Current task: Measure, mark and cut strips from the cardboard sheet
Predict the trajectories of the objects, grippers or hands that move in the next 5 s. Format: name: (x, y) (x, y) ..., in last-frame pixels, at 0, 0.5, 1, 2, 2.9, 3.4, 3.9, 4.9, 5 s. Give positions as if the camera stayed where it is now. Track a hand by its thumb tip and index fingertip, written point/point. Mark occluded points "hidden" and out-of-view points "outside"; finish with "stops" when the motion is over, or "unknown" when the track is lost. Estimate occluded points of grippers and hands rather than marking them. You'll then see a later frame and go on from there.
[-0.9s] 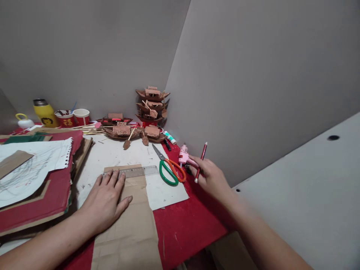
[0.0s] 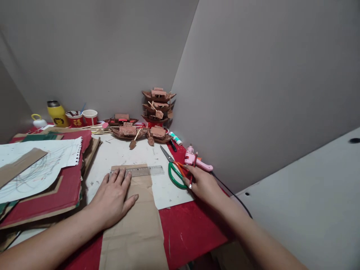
red pencil: (191, 178) (161, 260) (171, 265) (159, 166) (156, 168) (155, 167) (152, 149) (154, 153) (154, 153)
long brown cardboard sheet: (135, 221) (131, 240) (134, 243) (140, 201) stops
left hand: (135, 195)/(130, 173) (136, 195)/(131, 174) (140, 200)/(133, 177) (139, 205)/(137, 179) (143, 200)/(136, 177) stops
right hand: (187, 177)/(181, 167) outside outside/(147, 269) (153, 173)/(148, 166) (152, 171)/(144, 170) (152, 170)/(144, 168) (151, 141)/(145, 153) (142, 156)/(145, 159) (142, 156)/(145, 159)

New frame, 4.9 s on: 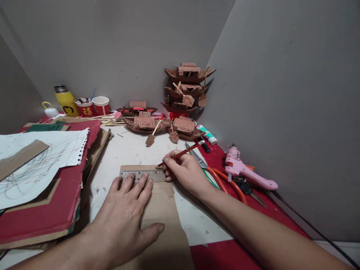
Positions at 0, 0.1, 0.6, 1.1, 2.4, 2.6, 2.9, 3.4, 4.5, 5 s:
red pencil: (180, 154) (180, 154) (178, 154) (178, 154) (180, 154) (192, 152) (208, 173) (189, 190) (197, 217) (196, 218)
clear plastic ruler: (150, 176) (150, 176) (149, 176) (150, 176) (149, 177) (149, 177) (150, 186) (151, 189) (155, 205) (154, 205)
left hand: (161, 225)/(153, 182) (162, 225)/(153, 182) (161, 224)/(153, 182) (162, 224)/(153, 182) (160, 224)/(153, 182) (160, 223)/(153, 182) (162, 237)/(153, 192) (164, 260)/(157, 205) (167, 262)/(159, 207) (169, 268)/(162, 210)
right hand: (162, 158)/(166, 162) (162, 158)/(165, 163) (161, 158)/(164, 164) (161, 158)/(164, 164) (161, 157)/(164, 165) (170, 150)/(168, 154) (177, 167)/(168, 168) (178, 179)/(168, 169) (186, 219)/(174, 200) (192, 212)/(176, 202)

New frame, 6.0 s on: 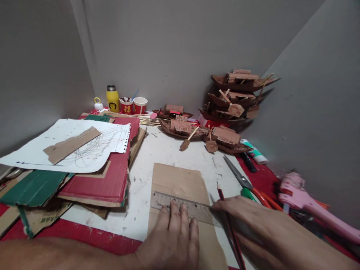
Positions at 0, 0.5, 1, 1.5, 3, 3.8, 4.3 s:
red pencil: (231, 227) (230, 227) (233, 227) (252, 193) (241, 193) stops
left hand: (193, 241)/(194, 219) (195, 239)/(195, 218) outside/(194, 215) outside/(195, 216) outside/(195, 216) outside/(195, 218) outside/(195, 217)
right hand: (229, 222)/(211, 215) (227, 224)/(209, 214) (235, 224)/(216, 212) (226, 189)/(215, 196) (210, 194)/(208, 204) stops

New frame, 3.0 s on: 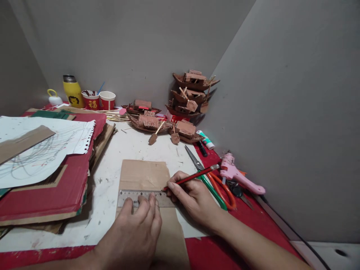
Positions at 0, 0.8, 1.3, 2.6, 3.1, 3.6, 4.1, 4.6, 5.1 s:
red pencil: (191, 177) (191, 177) (191, 176) (190, 191) (188, 195) (187, 196) (225, 187) (199, 197) (196, 198)
clear plastic ruler: (151, 199) (151, 199) (151, 199) (152, 209) (159, 233) (159, 233) (158, 233) stops
left hand: (170, 261)/(159, 205) (170, 261)/(160, 207) (169, 259)/(160, 206) (160, 242)/(161, 214) (155, 267)/(162, 241) outside/(162, 242) outside/(162, 244) outside/(163, 244) outside/(164, 244)
right hand: (169, 183)/(168, 192) (169, 182)/(168, 193) (168, 181)/(169, 190) (172, 185)/(162, 173) (174, 189)/(162, 175) (172, 190)/(161, 176) (194, 188)/(182, 192) (176, 205)/(180, 212) (175, 207)/(177, 216)

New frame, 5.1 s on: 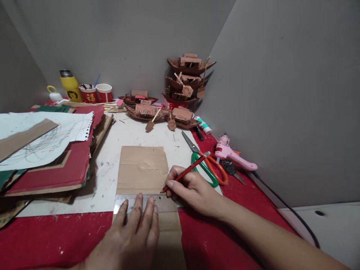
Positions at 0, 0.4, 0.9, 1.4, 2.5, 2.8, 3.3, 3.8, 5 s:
red pencil: (186, 172) (186, 172) (186, 174) (188, 175) (180, 185) (176, 183) stops
clear plastic ruler: (152, 204) (152, 204) (152, 204) (152, 204) (153, 203) (153, 203) (157, 218) (159, 222) (158, 223)
left hand: (153, 234)/(159, 212) (153, 232)/(159, 212) (154, 234)/(159, 212) (155, 237)/(159, 212) outside/(159, 212) outside/(159, 211) (151, 257)/(157, 227) (158, 259)/(160, 228) (156, 257)/(159, 227)
right hand: (167, 181)/(169, 188) (166, 182)/(170, 190) (166, 183)/(169, 191) (167, 184)/(170, 192) (167, 186)/(160, 166) stops

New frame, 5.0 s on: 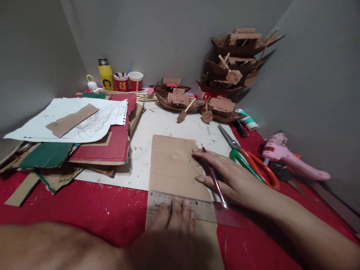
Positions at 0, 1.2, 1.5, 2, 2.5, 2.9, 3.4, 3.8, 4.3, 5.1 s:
red pencil: (214, 176) (243, 181) (242, 181) (242, 185) (242, 184) (242, 184) (244, 183) (261, 183) (220, 186) (210, 162)
clear plastic ruler: (192, 209) (191, 206) (191, 207) (192, 207) (191, 207) (191, 207) (191, 207) (192, 206) (191, 217) (190, 192)
long brown cardboard sheet: (180, 191) (180, 191) (180, 191) (180, 191) (180, 191) (180, 191) (180, 191) (180, 191) (178, 192) (180, 182)
left hand: (191, 238)/(192, 213) (191, 240)/(192, 215) (191, 239)/(193, 215) (192, 239)/(192, 215) (192, 242)/(191, 217) (192, 240)/(192, 215) (190, 239)/(193, 215) (191, 239)/(191, 215) (190, 247)/(194, 228) (187, 251)/(204, 218)
right hand: (198, 177)/(192, 155) (208, 191)/(213, 188) (207, 192)/(211, 190) (209, 195)/(210, 196) (208, 193)/(210, 195) (209, 193)/(209, 195) (206, 194)/(209, 196) (219, 167)/(202, 168) (198, 182)/(185, 161) (192, 159)/(184, 144)

